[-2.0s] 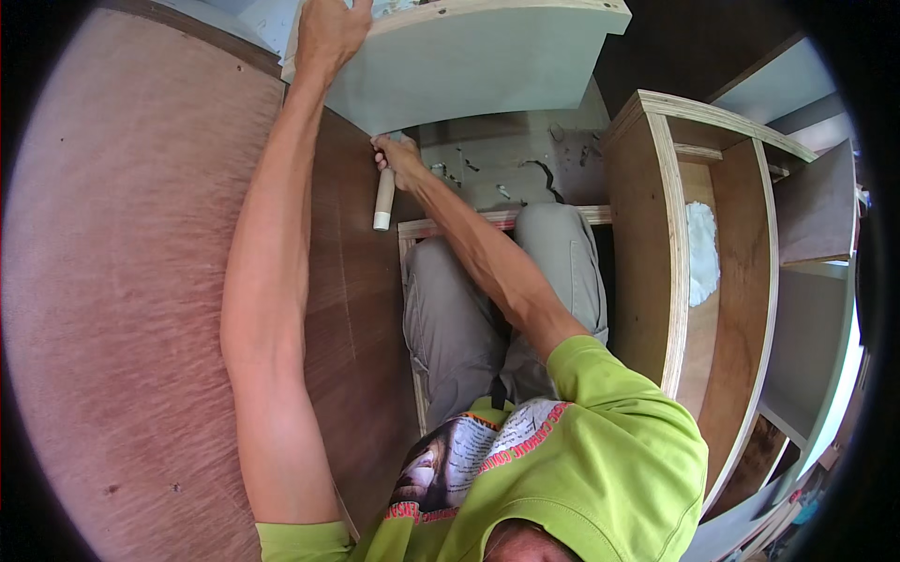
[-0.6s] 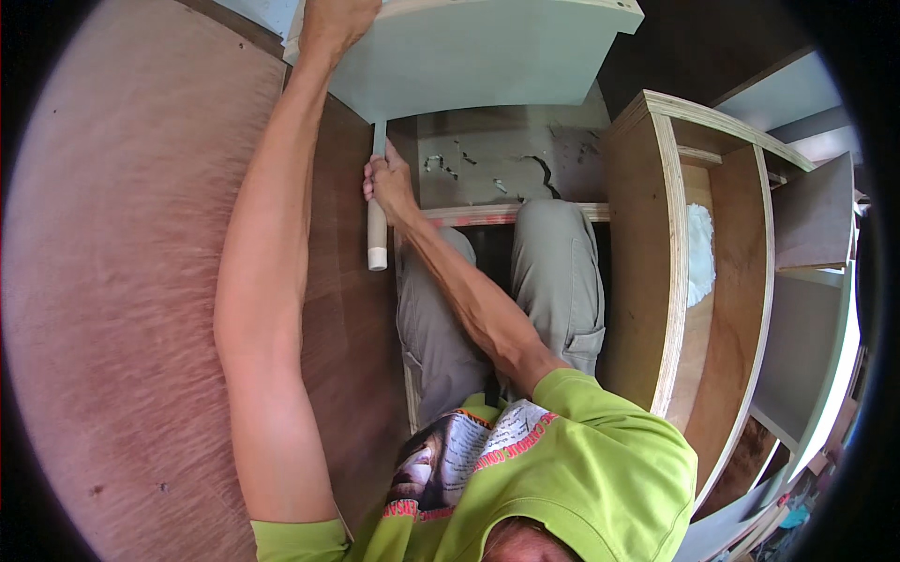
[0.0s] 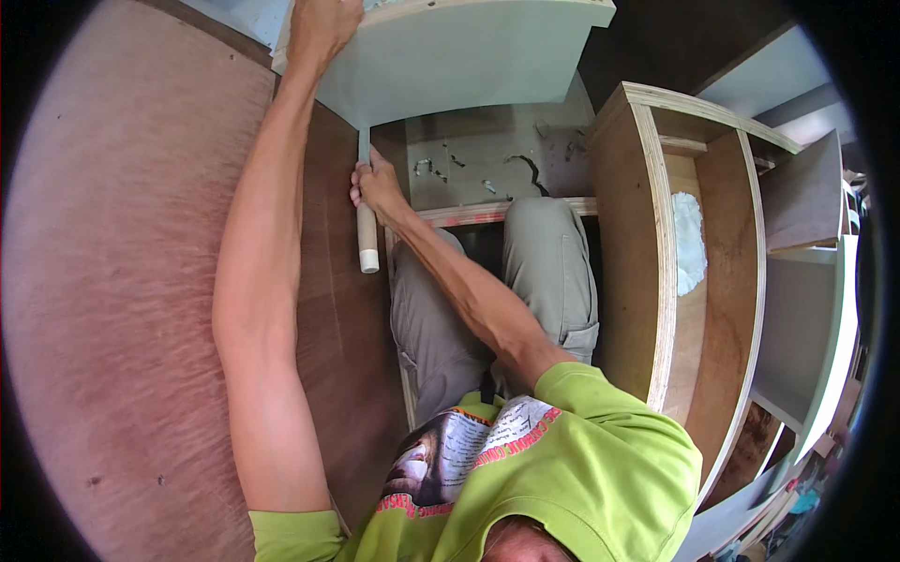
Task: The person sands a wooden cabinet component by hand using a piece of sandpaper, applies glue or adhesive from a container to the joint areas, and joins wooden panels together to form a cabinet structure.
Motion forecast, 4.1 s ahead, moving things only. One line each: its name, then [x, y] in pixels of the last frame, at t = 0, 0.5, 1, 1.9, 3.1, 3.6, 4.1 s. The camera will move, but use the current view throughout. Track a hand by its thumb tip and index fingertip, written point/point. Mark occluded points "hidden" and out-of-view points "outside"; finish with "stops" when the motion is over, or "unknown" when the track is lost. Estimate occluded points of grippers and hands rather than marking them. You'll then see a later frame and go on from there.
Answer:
metal file with wooden handle: [364, 194] [365, 204] [388, 188] [541, 234] [601, 265] stops
left hand: outside outside outside [417, 106]/[421, 99] [370, 105]/[374, 104] [366, 117]/[375, 106] [372, 115]/[376, 114]
right hand: [361, 165]/[352, 148] [359, 179]/[355, 159] [389, 165]/[379, 167] [529, 213]/[543, 178] [580, 256]/[598, 214] [594, 262]/[609, 224] [585, 263]/[601, 226]

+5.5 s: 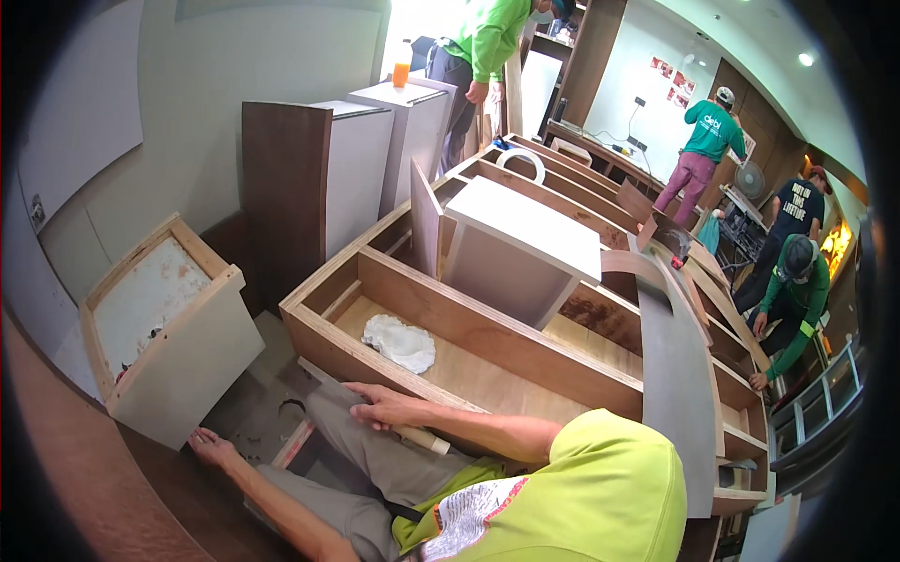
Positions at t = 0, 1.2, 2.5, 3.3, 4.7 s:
left hand: [188, 434]/[187, 429] [182, 432]/[185, 425] [188, 421]/[189, 416] [199, 416]/[196, 416] [198, 412]/[202, 408]

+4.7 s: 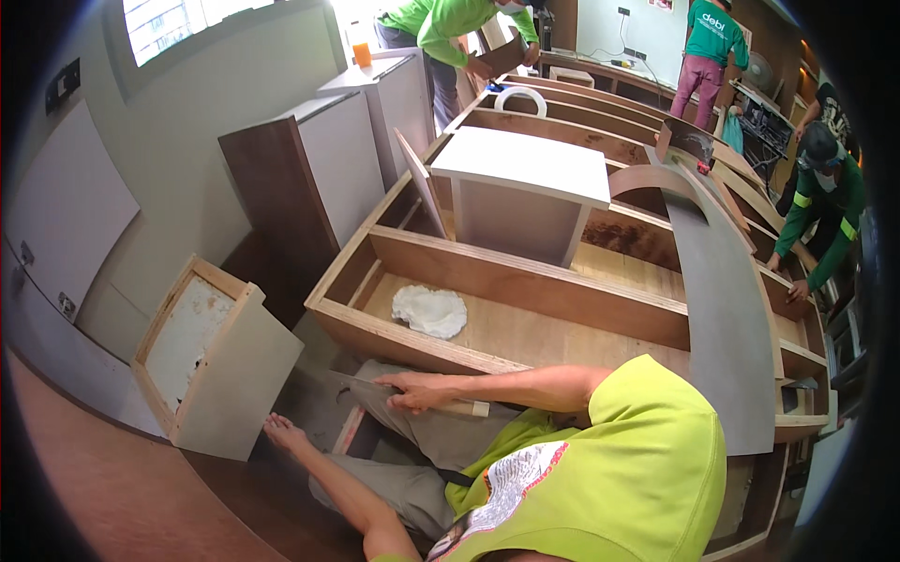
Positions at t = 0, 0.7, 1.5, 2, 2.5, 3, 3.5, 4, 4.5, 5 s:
left hand: [263, 422]/[267, 418] [266, 419]/[268, 415] [277, 414]/[275, 410] [280, 413]/[276, 409] [276, 409]/[277, 409] [278, 410]/[278, 401] [283, 403]/[282, 399] [276, 413]/[280, 406] stops

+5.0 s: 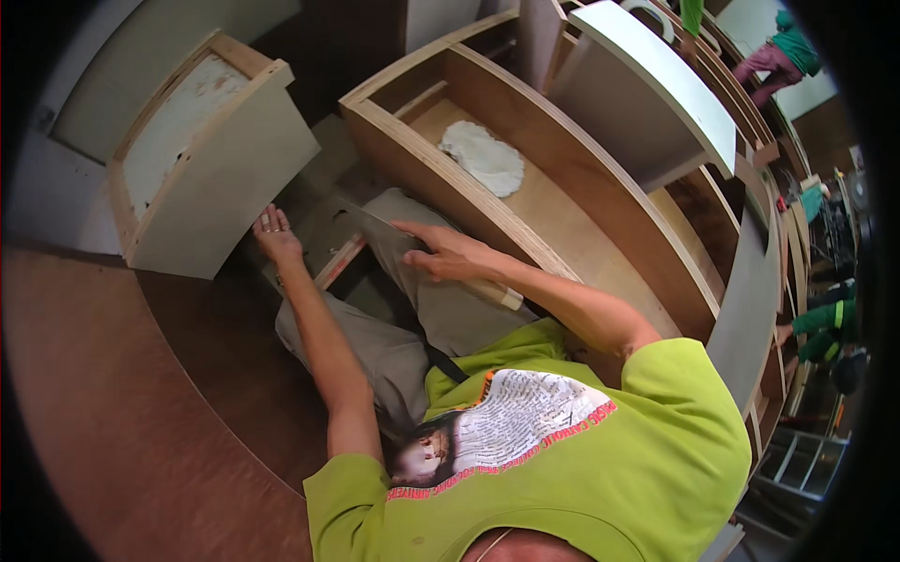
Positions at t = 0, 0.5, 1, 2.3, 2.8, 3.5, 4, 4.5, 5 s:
metal file with wooden handle: [430, 259] [421, 252] [423, 252] [335, 231] [310, 224] [297, 215] [287, 247] [275, 248] [261, 275]
left hand: [252, 222]/[259, 212] [258, 222]/[262, 215] [258, 222]/[260, 216] [146, 184]/[146, 173] [136, 159]/[133, 157] [137, 156]/[131, 157] [138, 161]/[131, 161] [143, 153]/[136, 153] [137, 161]/[129, 160]
right hand: [408, 259]/[391, 225] [409, 263]/[396, 228] [412, 263]/[398, 228] [322, 212]/[319, 194] [304, 199]/[305, 179] [293, 190]/[300, 172] [281, 216]/[289, 196] [269, 220]/[276, 201] [254, 242]/[263, 223]

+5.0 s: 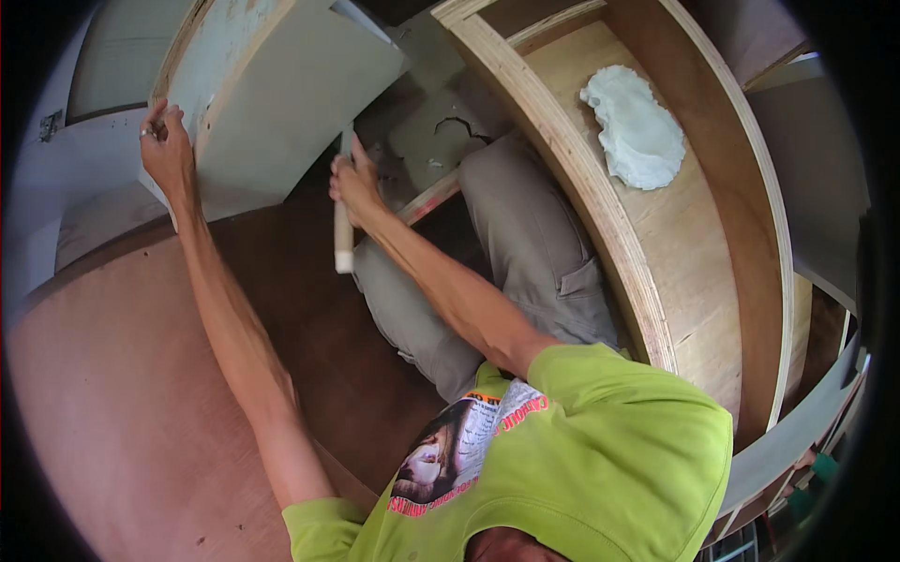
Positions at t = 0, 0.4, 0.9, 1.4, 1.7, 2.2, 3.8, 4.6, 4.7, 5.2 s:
metal file with wooden handle: [343, 194] [332, 187] [335, 211] [322, 210] [317, 219] [304, 218] [315, 260] [320, 216] [319, 219] [320, 208]
left hand: [173, 107]/[167, 102] [187, 84]/[180, 80] [182, 96]/[176, 91] [180, 96]/[174, 90] [182, 94]/[177, 87] [183, 88]/[179, 81] stops
right hand: [336, 159]/[351, 131] [333, 156]/[347, 128] [324, 179]/[341, 150] [309, 189]/[318, 160] [307, 194]/[311, 166] [297, 195]/[300, 168] [302, 241]/[301, 215] [302, 187]/[301, 181] stops

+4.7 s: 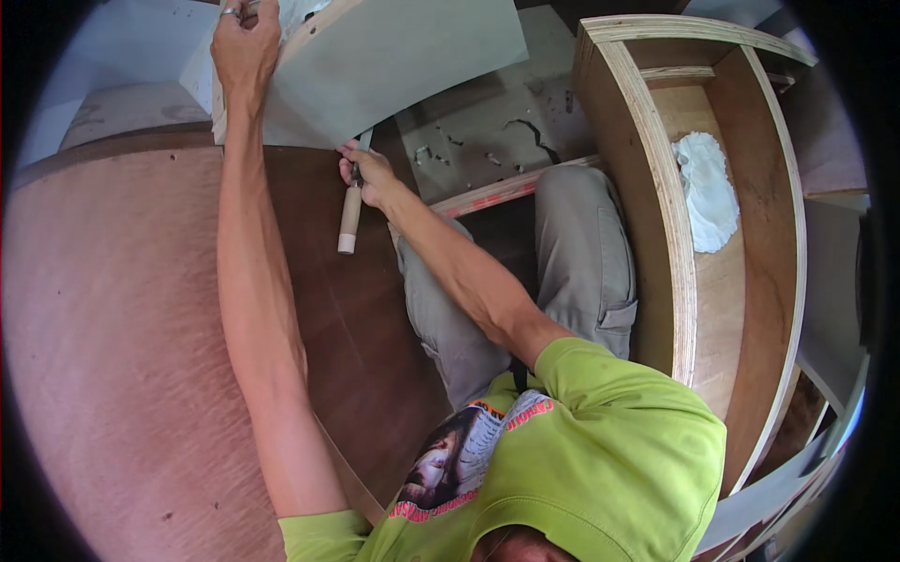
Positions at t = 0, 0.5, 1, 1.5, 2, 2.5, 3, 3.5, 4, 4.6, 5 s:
metal file with wooden handle: [354, 184] [358, 173] [360, 179] [357, 178] [367, 224] [353, 232] [352, 231] [351, 222] [348, 213] [403, 192] [407, 155]
right hand: [345, 148]/[345, 143] [343, 142]/[345, 141] [347, 147]/[344, 143] [339, 147]/[338, 151] [361, 201]/[367, 176] [345, 212]/[352, 179] [343, 208]/[352, 174] [341, 202]/[350, 168] [338, 190]/[349, 157] [395, 166]/[410, 137] [402, 111]/[405, 116]

